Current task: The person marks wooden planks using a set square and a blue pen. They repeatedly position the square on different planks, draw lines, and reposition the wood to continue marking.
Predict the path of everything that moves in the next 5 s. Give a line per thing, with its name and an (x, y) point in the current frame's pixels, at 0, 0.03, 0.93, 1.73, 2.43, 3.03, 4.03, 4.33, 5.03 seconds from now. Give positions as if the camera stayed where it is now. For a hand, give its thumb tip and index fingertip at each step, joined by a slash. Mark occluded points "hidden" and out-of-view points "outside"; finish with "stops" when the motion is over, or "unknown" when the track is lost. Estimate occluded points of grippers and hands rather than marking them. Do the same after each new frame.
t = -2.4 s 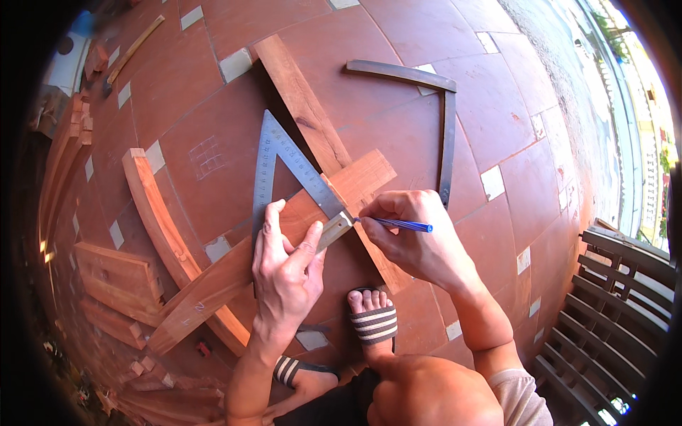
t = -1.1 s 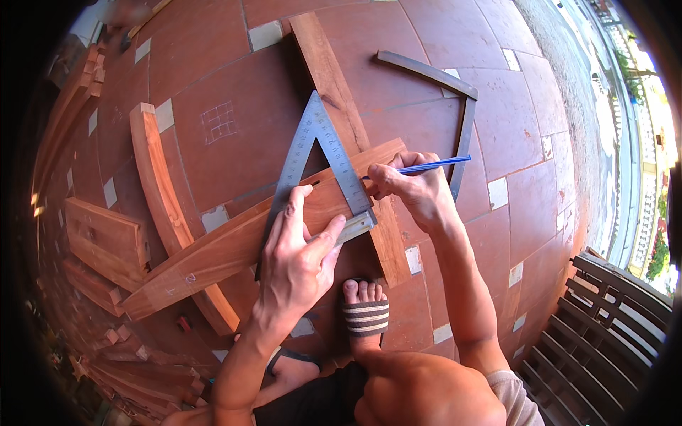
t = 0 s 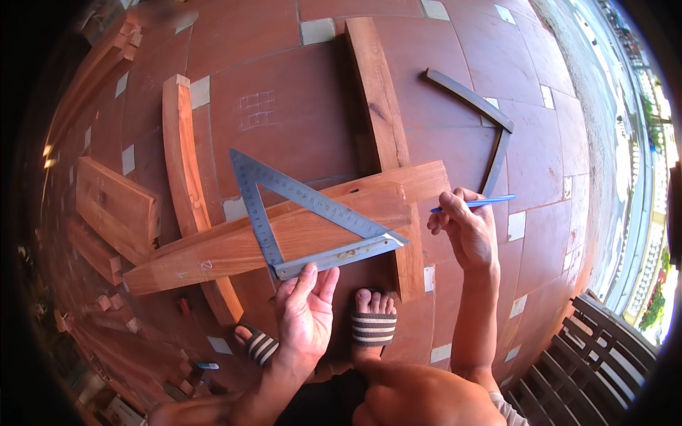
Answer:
metal triangular set square: (298, 226) (297, 226) (309, 215) (302, 219) (304, 215) (311, 209) (213, 251) (358, 207) (294, 118)
blue ballpoint pen: (474, 202) (474, 203) (484, 194) (426, 215) (432, 217) (462, 216) (404, 256) (451, 250) (396, 177)
left hand: (304, 267)/(312, 262) (303, 267)/(312, 262) (348, 263)/(363, 241) (359, 267)/(365, 244) (357, 264)/(362, 241) (350, 261)/(364, 232) (186, 410)/(220, 275) (211, 259)/(205, 209) (138, 314)/(116, 292)
right hand: (444, 189)/(451, 214) (444, 191)/(452, 216) (460, 180)/(453, 183) (384, 214)/(389, 206) (390, 214)/(392, 206) (421, 221)/(422, 213) (314, 281)/(356, 216) (393, 228)/(421, 217) (315, 129)/(331, 144)

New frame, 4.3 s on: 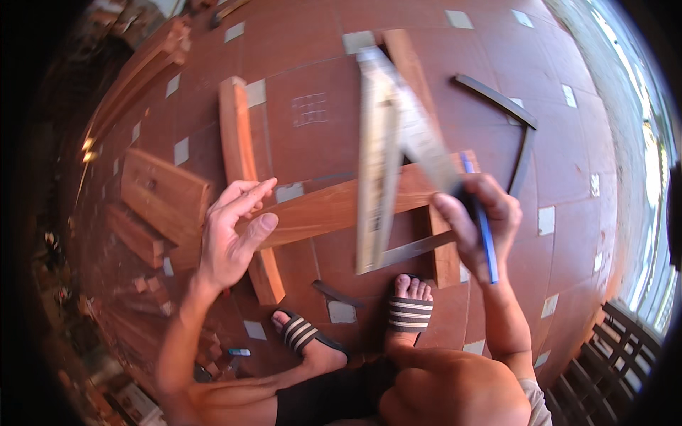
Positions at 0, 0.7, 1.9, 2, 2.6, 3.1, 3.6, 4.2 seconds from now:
metal triangular set square: (403, 181) (352, 109) (329, 294) (307, 297) (287, 265) (285, 264) (284, 262) (293, 266)
blue ballpoint pen: (481, 218) (433, 152) (385, 293) (359, 296) (329, 288) (337, 289) (338, 285) (345, 260)
wooden plank with chalk numbers: (304, 216) (304, 216) (309, 297) (312, 299) (301, 288) stops
left hand: (274, 217)/(271, 181) (183, 280)/(164, 258) (305, 314)/(310, 314) (307, 316)/(314, 317) (266, 271)/(256, 252) (269, 256)/(257, 240) stops
right hand: (431, 197)/(455, 191) (370, 116)/(382, 130) (350, 293)/(358, 283) (327, 296)/(334, 284) (305, 277)/(312, 268) (315, 272)/(316, 264) (314, 268)/(318, 259) (300, 230)/(296, 216)

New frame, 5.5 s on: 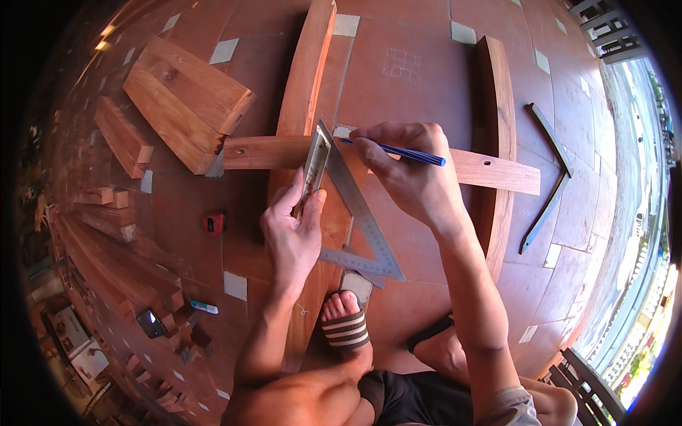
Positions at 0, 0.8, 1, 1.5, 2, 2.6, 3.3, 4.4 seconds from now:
metal triangular set square: (343, 218) (310, 240) (313, 259) (454, 142) (496, 145) (521, 144) (515, 159) (321, 218)
blue ballpoint pen: (396, 151) (380, 276) (390, 277) (537, 225) (551, 214) (544, 175) (540, 196) (400, 218)
wooden plank with chalk numbers: (322, 250) (322, 250) (318, 256) (300, 243) (201, 261) (294, 272) (295, 243) (302, 242)
left hand: (320, 191)/(303, 167) (287, 239)/(273, 209) (280, 284)/(288, 280) (279, 271)/(282, 263) (133, 257)/(159, 225) (230, 315)/(255, 283) (262, 298)/(293, 291) (294, 223)/(287, 208)
right hand: (361, 142)/(359, 136) (361, 257)/(365, 250) (358, 253)/(367, 256) (513, 163)/(492, 176) (515, 166)/(522, 187) (531, 157)/(538, 170) (527, 171)/(536, 184) (372, 207)/(374, 198)

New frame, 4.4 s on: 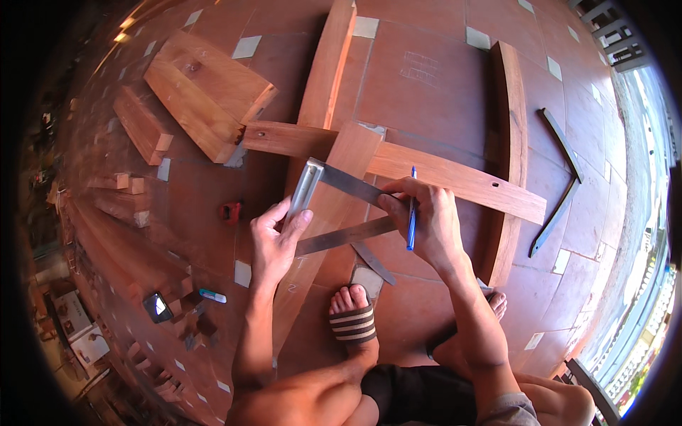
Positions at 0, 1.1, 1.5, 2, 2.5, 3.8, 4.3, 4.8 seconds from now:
metal triangular set square: (336, 208) (346, 202) (344, 205) (350, 197) (361, 174) (358, 176) (344, 174) (330, 288)
blue ballpoint pen: (412, 210) (406, 154) (376, 146) (439, 154) (471, 147) (391, 114) (412, 175) (372, 271)
left hand: (308, 212)/(302, 197) (307, 201)/(300, 185) (305, 201)/(298, 187) (306, 194)/(302, 183) (315, 171)/(308, 156) (319, 174)/(311, 161) (310, 179)/(304, 165) (292, 301)/(284, 274)
right hand: (386, 199)/(388, 190) (373, 148)/(373, 147) (343, 154)/(349, 147) (409, 157)/(414, 153) (442, 141)/(445, 141) (358, 116)/(361, 112) (394, 151)/(399, 149) (342, 255)/(356, 252)

